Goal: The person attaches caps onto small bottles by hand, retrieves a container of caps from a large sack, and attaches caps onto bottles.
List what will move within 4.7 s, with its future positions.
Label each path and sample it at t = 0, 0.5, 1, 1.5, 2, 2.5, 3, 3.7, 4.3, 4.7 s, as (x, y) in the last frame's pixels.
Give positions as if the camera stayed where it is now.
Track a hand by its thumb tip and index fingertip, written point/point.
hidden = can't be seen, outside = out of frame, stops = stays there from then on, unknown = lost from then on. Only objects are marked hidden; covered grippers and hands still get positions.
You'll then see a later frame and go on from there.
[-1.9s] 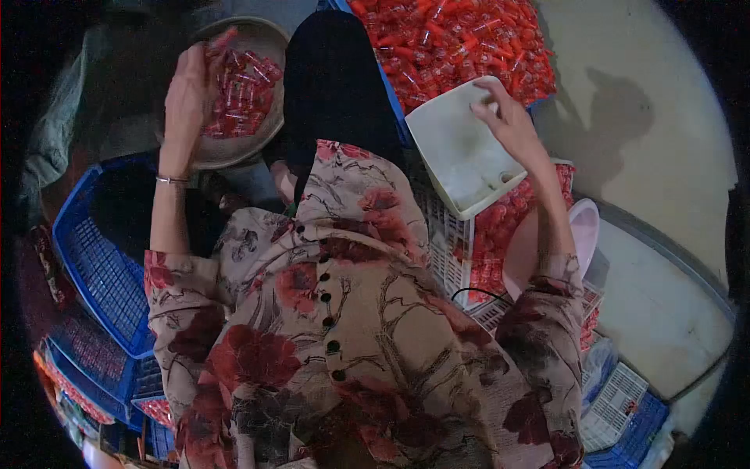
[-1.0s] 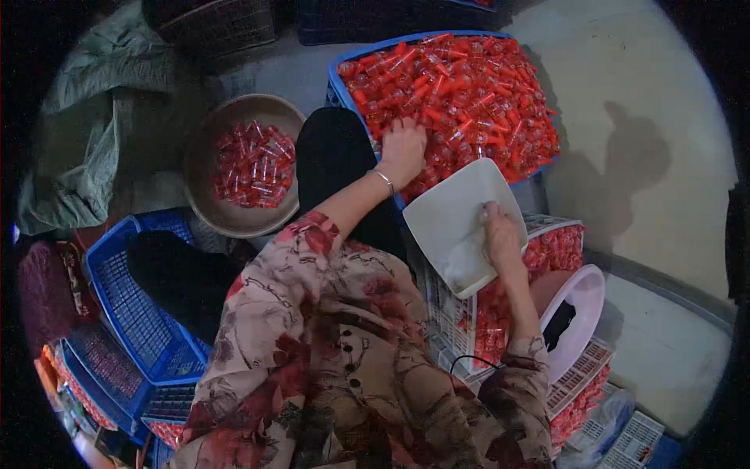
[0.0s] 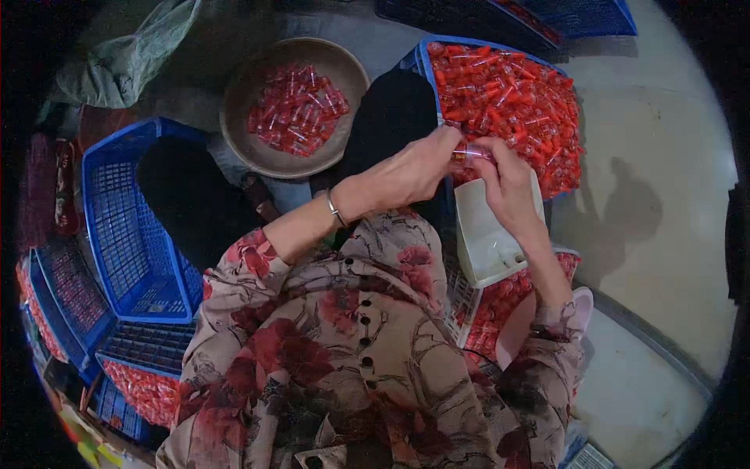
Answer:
small red bottle: (461, 152) (326, 65) hidden hidden hidden hidden hidden hidden hidden hidden
clear plastic cap: (478, 154) (336, 63) hidden hidden hidden hidden hidden hidden hidden hidden
small red bottle: hidden hidden hidden hidden (489, 137) (458, 144) (419, 159) hidden hidden hidden
clear plastic cap: hidden hidden hidden hidden (525, 143) (476, 149) (426, 162) hidden hidden hidden
clear plastic cap: hidden hidden hidden hidden hidden hidden hidden hidden (527, 210) (527, 157)
left hand: (452, 164)/(457, 145) (330, 81)/(332, 57) (480, 165)/(480, 158) (491, 164)/(489, 141) (472, 123)/(484, 134) (460, 155)/(456, 139) (412, 148)/(410, 153) (326, 76)/(331, 49) (488, 149)/(494, 137) (497, 133)/(504, 147)
right hand: (477, 159)/(478, 144) (532, 191)/(534, 180) (516, 213)/(522, 205) (527, 182)/(538, 164) (525, 154)/(529, 125) (467, 158)/(470, 141) (430, 166)/(447, 146) (514, 212)/(526, 203) (532, 209)/(533, 202) (531, 159)/(533, 145)

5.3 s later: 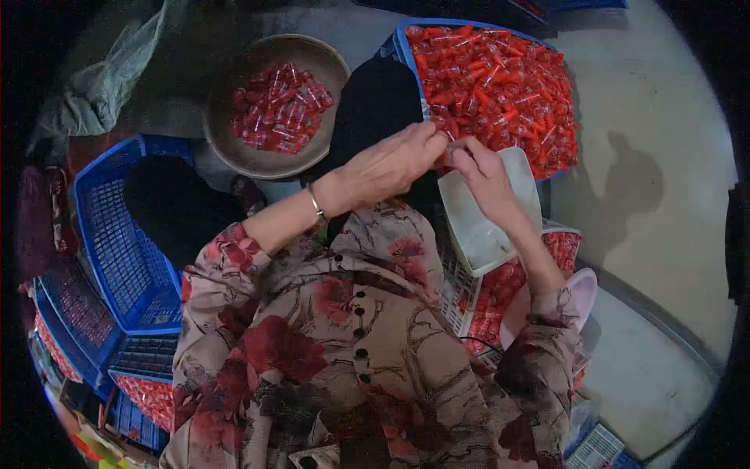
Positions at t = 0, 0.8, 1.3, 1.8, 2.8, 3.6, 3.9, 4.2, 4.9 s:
small red bottle: hidden hidden (496, 100) (486, 160) hidden hidden hidden hidden hidden
small red bottle: hidden hidden hidden hidden hidden hidden (491, 109) (471, 122) (414, 133)
clear plastic cap: hidden hidden hidden hidden hidden hidden (528, 154) (502, 118) (424, 130)
left hand: (425, 161)/(436, 145) (422, 65)/(428, 50) (496, 101)/(489, 98) (475, 156)/(469, 170) (347, 55)/(354, 29) (507, 124)/(510, 110) (479, 100)/(484, 113) (456, 116)/(457, 130) (390, 143)/(403, 127)
right hand: (453, 153)/(454, 149) (488, 224)/(498, 220) (489, 207)/(491, 210) (523, 148)/(520, 145) (495, 223)/(508, 206) (498, 190)/(497, 198) (517, 154)/(528, 150) (491, 119)/(502, 104) (421, 92)/(427, 114)

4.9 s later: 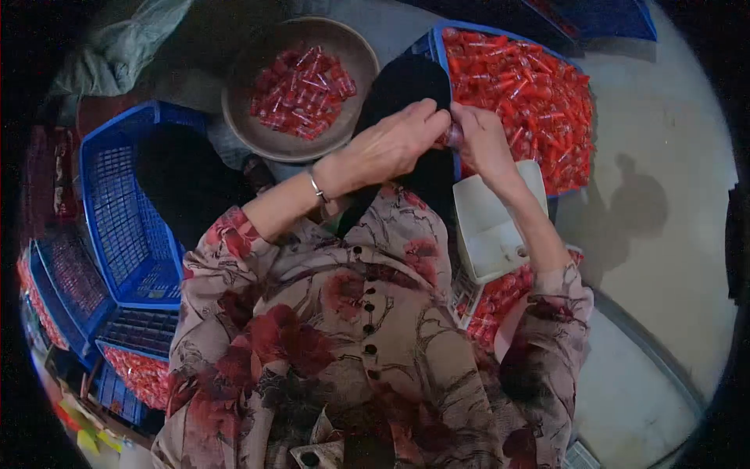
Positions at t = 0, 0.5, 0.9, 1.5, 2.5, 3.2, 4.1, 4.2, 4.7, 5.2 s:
small red bottle: hidden hidden hidden (515, 101) (445, 147) hidden hidden hidden hidden hidden
clear plastic cap: hidden hidden hidden (541, 168) (453, 149) hidden hidden hidden hidden hidden
small red bottle: hidden hidden hidden hidden hidden hidden (486, 147) (485, 149) (336, 36) (350, 24)
clear plastic cap: hidden hidden hidden hidden hidden hidden (523, 151) (512, 150) (387, 46) hidden
left hand: (420, 143)/(436, 129) (329, 43)/(336, 13) (517, 120)/(531, 110) (515, 115)/(517, 103) (429, 146)/(446, 122) (513, 131)/(526, 123) (508, 175)/(512, 150) (493, 184)/(504, 162) (353, 68)/(388, 28) (525, 122)/(540, 105)
right hand: (458, 97)/(460, 119) (505, 227)/(518, 213) (492, 237)/(498, 229) (536, 174)/(538, 160) (455, 141)/(448, 154) (480, 240)/(488, 233) (524, 157)/(521, 136) (511, 157)/(507, 139) (504, 192)/(503, 184) (483, 252)/(481, 238)

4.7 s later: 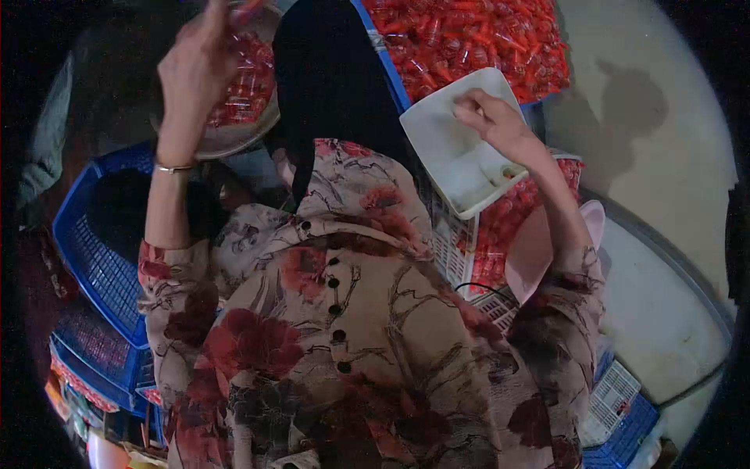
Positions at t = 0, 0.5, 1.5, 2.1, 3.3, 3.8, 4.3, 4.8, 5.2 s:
small red bottle: (244, 14) outside outside stops
small red bottle: hidden hidden (366, 53) (337, 73) hidden hidden hidden hidden hidden
clear plastic cap: hidden hidden (398, 30) (350, 69) hidden hidden hidden hidden hidden
small red bottle: hidden hidden hidden hidden (457, 4) (437, 74) (328, 70) hidden hidden
clear plastic cap: hidden hidden hidden hidden hidden (456, 69) (344, 66) hidden hidden
left hand: (229, 46)/outside (465, 26)/(477, 3) (388, 59)/(398, 65) (311, 81)/(308, 68) (477, 14)/(462, 16) (442, 118)/(442, 95) (307, 76)/(314, 24) (416, 33)/(423, 12) (437, 0)/outside
right hand: (456, 110)/(457, 102) (462, 182)/(456, 167) (410, 42)/(386, 10) (351, 67)/(347, 71) (489, 132)/(491, 110) (453, 84)/(445, 46) (374, 92)/(369, 79) (457, 181)/(456, 159) (447, 178)/(438, 161)

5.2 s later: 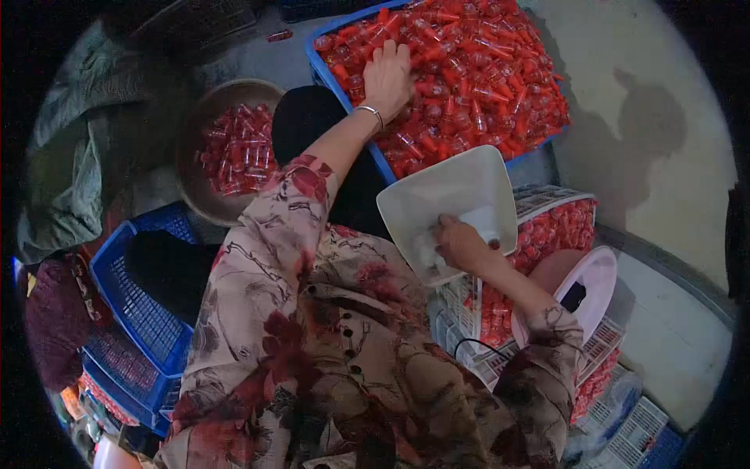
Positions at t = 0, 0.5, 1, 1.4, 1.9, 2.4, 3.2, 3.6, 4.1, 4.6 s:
small red bottle: hidden (414, 87) (395, 127) (226, 116) (167, 178) (167, 178) (167, 178) (167, 178) hidden hidden
clear plastic cap: hidden (480, 109) (362, 141) (220, 134) hidden hidden hidden hidden hidden hidden
small red bottle: hidden hidden hidden hidden hidden (409, 106) (338, 152) (338, 151) (320, 157) hidden
clear plastic cap: hidden hidden hidden hidden hidden (469, 116) (346, 137) (358, 142) (334, 152) hidden
left hand: (412, 67)/(406, 53) (406, 94)/(411, 87) (369, 159)/(365, 123) (223, 169)/(198, 128) (422, 96)/(432, 81) (413, 118)/(410, 93) (348, 164)/(337, 141) (339, 187)/(348, 154) (308, 163)/(301, 130) (236, 142)/(223, 118)
right hand: (443, 244)/(434, 229) (488, 111)/(488, 86) (359, 155)/(355, 137) (408, 192)/(409, 168) (434, 253)/(433, 245) (472, 114)/(469, 97) (341, 155)/(337, 137) (342, 149)/(339, 106) (313, 172)/(319, 147) (438, 261)/(439, 241)

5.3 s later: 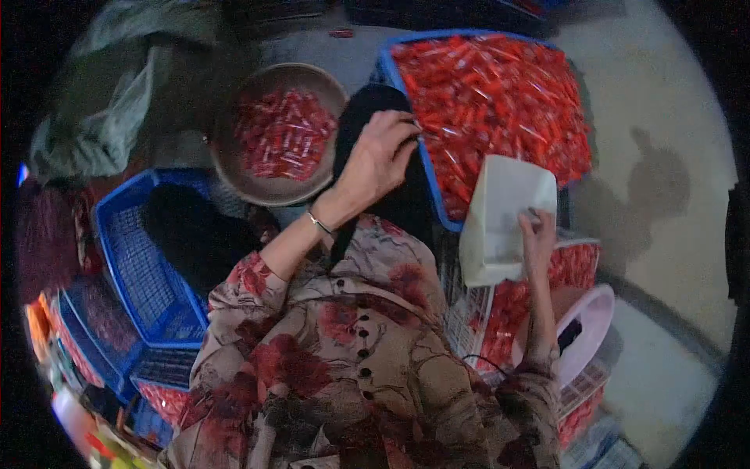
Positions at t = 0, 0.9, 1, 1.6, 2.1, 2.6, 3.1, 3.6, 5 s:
white plastic jug scoop: (507, 220) (512, 243) (523, 237) (525, 135) (536, 97) (258, 39) (182, 208) hidden outside
large green woven sack: (127, 94) (127, 94) (127, 94) (127, 94) (127, 94) (127, 94) (127, 94) (127, 94) (89, 81)
small red bottle: (341, 33) (341, 33) (341, 33) (352, 44) (344, 55) hidden hidden hidden hidden
left hand: (412, 146)/(418, 129) (203, 147)/(196, 153) (201, 147)/(195, 154) (330, 31)/(324, 19) (312, 43)/(305, 29) (226, 116)/(215, 87) (155, 261)/(151, 243) (57, 197)/(74, 181) unknown
right hand: (527, 219)/(541, 207) (462, 273)/(470, 258) (475, 264)/(482, 254) (479, 166)/(488, 142) (488, 133)/(490, 107) (297, 147)/(258, 119) (287, 177)/(296, 130) unknown

